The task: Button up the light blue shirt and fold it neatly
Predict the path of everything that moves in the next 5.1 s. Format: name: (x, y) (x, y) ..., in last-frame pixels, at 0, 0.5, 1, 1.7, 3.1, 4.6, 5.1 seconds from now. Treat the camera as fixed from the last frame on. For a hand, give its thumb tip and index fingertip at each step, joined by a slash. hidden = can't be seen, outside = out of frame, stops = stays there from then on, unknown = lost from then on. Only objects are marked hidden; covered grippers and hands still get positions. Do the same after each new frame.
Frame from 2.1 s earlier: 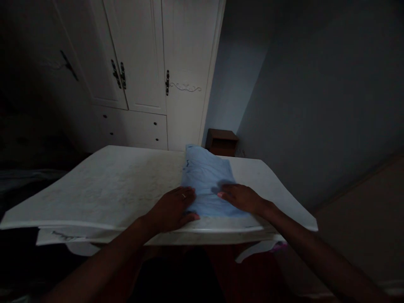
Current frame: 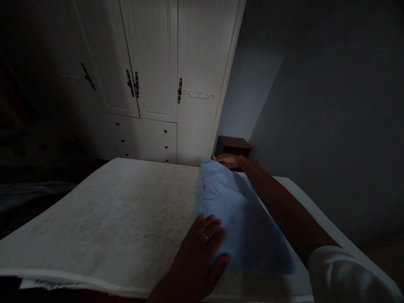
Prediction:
light blue shirt: (235, 215) (235, 214) (235, 214) (235, 213) (231, 210) (227, 206) (235, 212)
left hand: (225, 259)/(226, 233) (223, 257)/(226, 234) (223, 257)/(227, 234) (223, 256)/(227, 234) (224, 199)/(212, 181) (217, 170)/(213, 171) (222, 263)/(210, 220)

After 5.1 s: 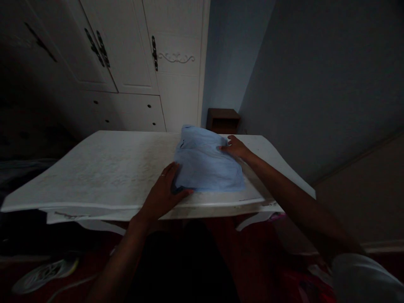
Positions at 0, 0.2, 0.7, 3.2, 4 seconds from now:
left hand: (189, 189)/(180, 164) (182, 185)/(184, 168) (175, 189)/(184, 171) (187, 196)/(185, 177) (185, 152)/(180, 160)
right hand: (218, 149)/(226, 139) (224, 161)/(228, 149) (237, 162)/(236, 155) (183, 125)/(186, 125) (226, 141)/(228, 146)

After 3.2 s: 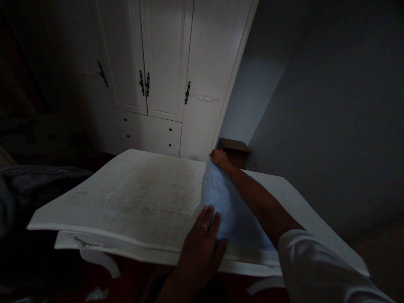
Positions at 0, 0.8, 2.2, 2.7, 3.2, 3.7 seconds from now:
light blue shirt: (232, 206) (236, 202) (287, 209) (293, 217) (289, 214) (288, 214)
left hand: (224, 242)/(220, 217) (221, 188)/(212, 194) (283, 212)/(274, 200) (286, 211)/(275, 190) (304, 263)/(294, 229) (295, 262)/(297, 234)
right hand: (209, 155)/(211, 155) (253, 179)/(255, 184) (293, 186)/(295, 188) (261, 177)/(258, 168) (245, 178)/(240, 172) (264, 185)/(263, 174)

